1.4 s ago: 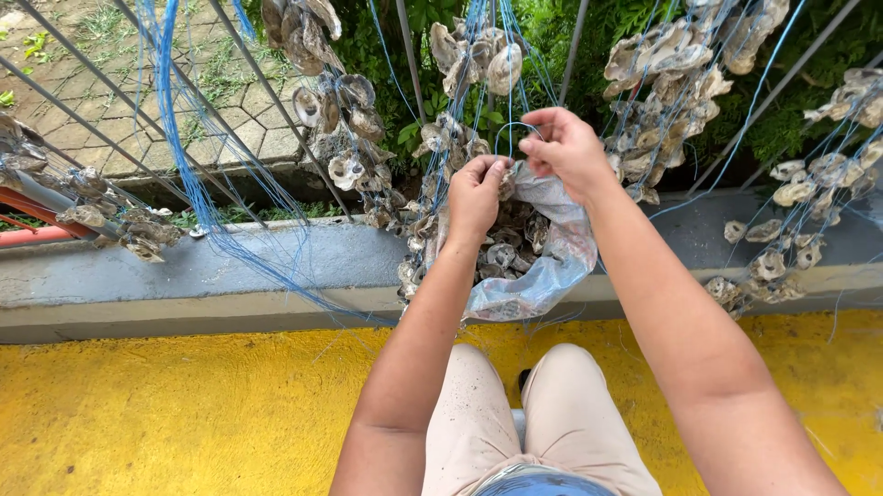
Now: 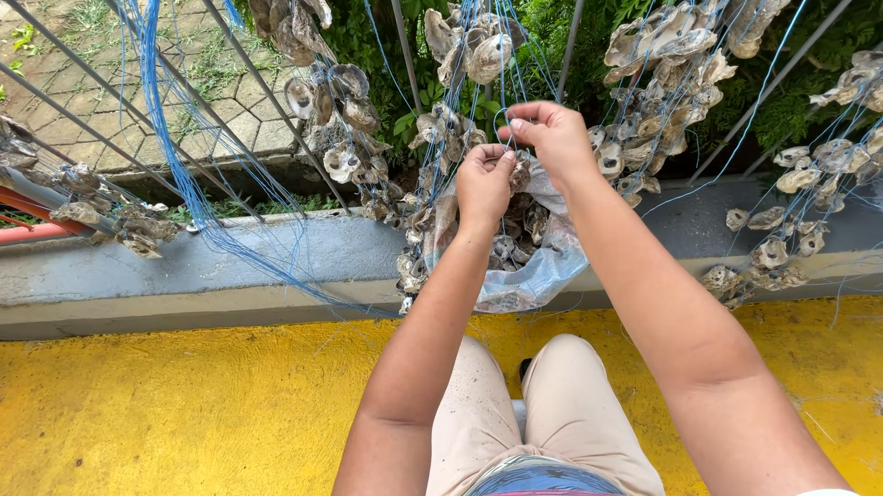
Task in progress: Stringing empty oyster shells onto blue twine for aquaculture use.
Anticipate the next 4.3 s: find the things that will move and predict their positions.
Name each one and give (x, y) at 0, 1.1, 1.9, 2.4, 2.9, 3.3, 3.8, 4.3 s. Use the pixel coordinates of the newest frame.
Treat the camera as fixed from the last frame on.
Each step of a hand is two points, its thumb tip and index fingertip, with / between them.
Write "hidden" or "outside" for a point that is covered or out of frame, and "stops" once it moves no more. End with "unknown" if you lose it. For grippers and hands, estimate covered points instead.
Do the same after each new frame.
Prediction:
blue twine strand: (505, 127) (512, 188) (510, 160) (502, 191) (515, 185) (526, 191) (525, 203) (500, 220)
small oyster shell: (519, 175) hidden (507, 173) (505, 157) (507, 170) (515, 167) hidden hidden
left hand: (513, 152)/(510, 154) (483, 147)/(482, 148) (498, 146)/(497, 146) (500, 145)/(502, 140) (515, 144)/(521, 142) (513, 142)/(526, 147) (519, 164)/(522, 157) (473, 170)/(475, 169)
right hand: (512, 121)/(511, 113) (529, 254)/(530, 265) (508, 168)/(514, 168) (508, 242)/(506, 234) (519, 229)/(519, 249) (528, 237)/(526, 255) (511, 254)/(521, 264) (536, 280)/(534, 281)

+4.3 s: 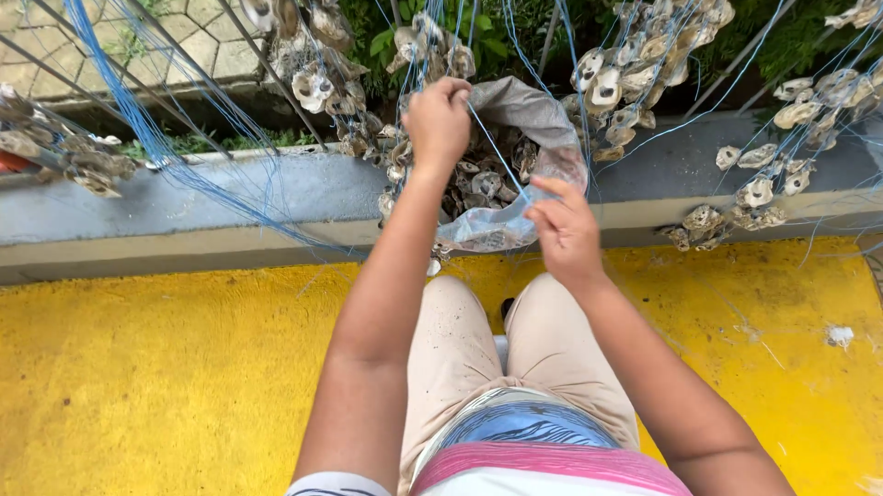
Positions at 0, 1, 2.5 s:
blue twine strand: (494, 147) (610, 233) (551, 268)
left hand: (464, 92)/(467, 90) (448, 202)/(443, 204) (494, 169)/(496, 169)
right hand: (532, 211)/(529, 213) (804, 302)/(780, 288) (602, 219)/(600, 214)

